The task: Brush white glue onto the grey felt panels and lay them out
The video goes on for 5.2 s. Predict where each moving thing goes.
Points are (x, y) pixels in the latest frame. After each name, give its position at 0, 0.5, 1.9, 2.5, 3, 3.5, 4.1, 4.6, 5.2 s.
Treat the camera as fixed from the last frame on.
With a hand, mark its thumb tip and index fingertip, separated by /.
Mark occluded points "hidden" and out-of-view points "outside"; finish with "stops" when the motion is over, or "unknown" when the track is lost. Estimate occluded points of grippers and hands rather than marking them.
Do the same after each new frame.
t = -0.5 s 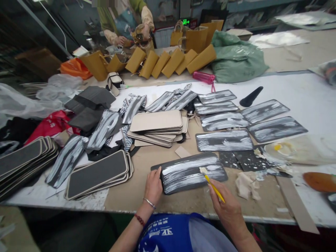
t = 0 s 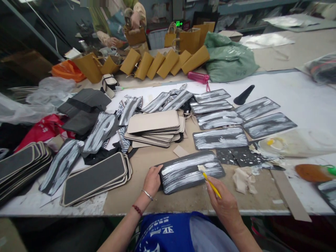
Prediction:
yellow-handled glue brush: (209, 181) (207, 182) (205, 185) (203, 182) (204, 183) (204, 183) (202, 185) (231, 174) (210, 194)
grey felt panel: (191, 172) (191, 173) (183, 175) (190, 173) (190, 172) (190, 173) (189, 173) stops
left hand: (156, 174)/(164, 166) (156, 170)/(164, 168) (161, 179)/(163, 170) (161, 182)/(164, 172) (161, 181)/(163, 170) (161, 182)/(163, 174) (165, 182)/(161, 178) (165, 183)/(164, 180) (166, 183)/(164, 180)
right hand: (208, 186)/(206, 178) (205, 187)/(204, 179) (207, 189)/(203, 180) (202, 189)/(201, 180) (202, 189)/(201, 180) (202, 188)/(201, 180) (200, 189)/(199, 182) (229, 173)/(227, 171) (216, 197)/(211, 189)

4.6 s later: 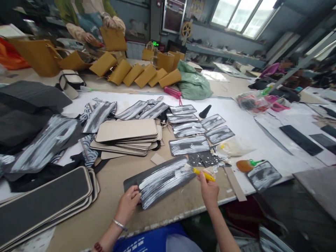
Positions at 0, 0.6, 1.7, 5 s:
yellow-handled glue brush: (200, 173) (186, 193) (183, 185) (177, 181)
left hand: (143, 193)/(142, 190) (144, 193)/(141, 191) (133, 196)/(135, 190) (63, 193)/(68, 192)
right hand: (199, 172)/(197, 171) (191, 195)/(187, 189) (180, 186)/(180, 183) (178, 179)/(181, 179)

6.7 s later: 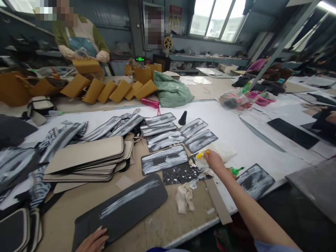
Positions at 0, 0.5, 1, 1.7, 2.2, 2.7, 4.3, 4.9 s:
yellow-handled glue brush: (203, 154) (196, 169) (186, 193) (118, 207) (139, 208) (162, 209) (175, 203) (119, 226)
grey felt panel: hidden (132, 205) (124, 209) (115, 214) (116, 214) (117, 214) (120, 212) (117, 213)

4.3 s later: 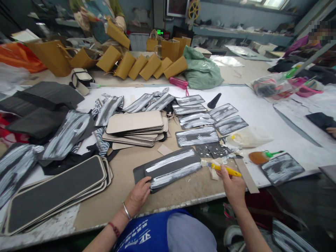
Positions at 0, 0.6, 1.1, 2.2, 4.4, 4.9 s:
yellow-handled glue brush: (220, 168) (180, 175) (174, 173) (208, 164) hidden (224, 169)
grey felt panel: (173, 168) (173, 167) (171, 168) (172, 168) (128, 98) (125, 127)
left hand: (148, 188)/(152, 187) (147, 188)/(152, 186) (146, 188)/(151, 189) (148, 188)/(152, 188) (100, 105)/(103, 102) (107, 147)/(109, 145)
right hand: (222, 166)/(219, 167) (180, 178)/(179, 174) (173, 173)/(174, 172) (204, 164)/(204, 164) unknown

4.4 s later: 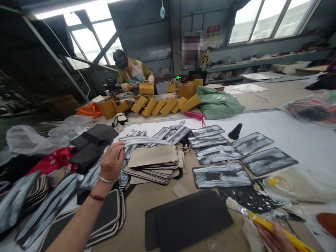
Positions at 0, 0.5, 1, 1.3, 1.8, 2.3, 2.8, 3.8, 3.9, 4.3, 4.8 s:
yellow-handled glue brush: hidden (259, 240) (239, 242) (226, 237) (334, 234) (284, 199) (287, 217) (211, 207) (224, 205) (243, 214) outside
grey felt panel: (144, 141) (142, 162) (146, 159) stops
grey felt panel: (193, 219) (193, 219) (193, 219) (193, 219) (193, 219) (193, 219) (193, 219) (187, 220) stops
left hand: (124, 150)/(126, 147) (125, 183)/(127, 180) (127, 178)/(130, 174) (128, 189)/(129, 186) (161, 250)/(171, 247) outside/(171, 247) (160, 248)/(164, 250) (162, 251)/(166, 244) (162, 250)/(166, 244) outside/(167, 244) (159, 246)/(164, 243)

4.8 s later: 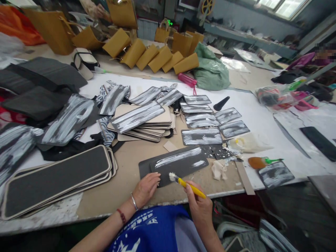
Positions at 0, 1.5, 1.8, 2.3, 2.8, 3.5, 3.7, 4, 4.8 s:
yellow-handled glue brush: (187, 185) (171, 166) (185, 166) (199, 172) (207, 176) (208, 172) (209, 167) (210, 162) (195, 173)
left hand: (157, 183)/(161, 180) (154, 185)/(161, 182) (153, 187)/(161, 181) (153, 188)/(161, 183) (151, 187)/(160, 183) (160, 188)/(161, 182) (160, 188)/(161, 182) (161, 189)/(161, 182) (151, 174)/(152, 162)
right hand: (187, 188)/(185, 183) (174, 165)/(172, 165) (185, 166)/(185, 165) (200, 170)/(200, 170) (209, 176)/(208, 176) (206, 174)/(204, 167) (208, 170)/(206, 163) (209, 163)/(207, 157) (195, 180)/(192, 171)

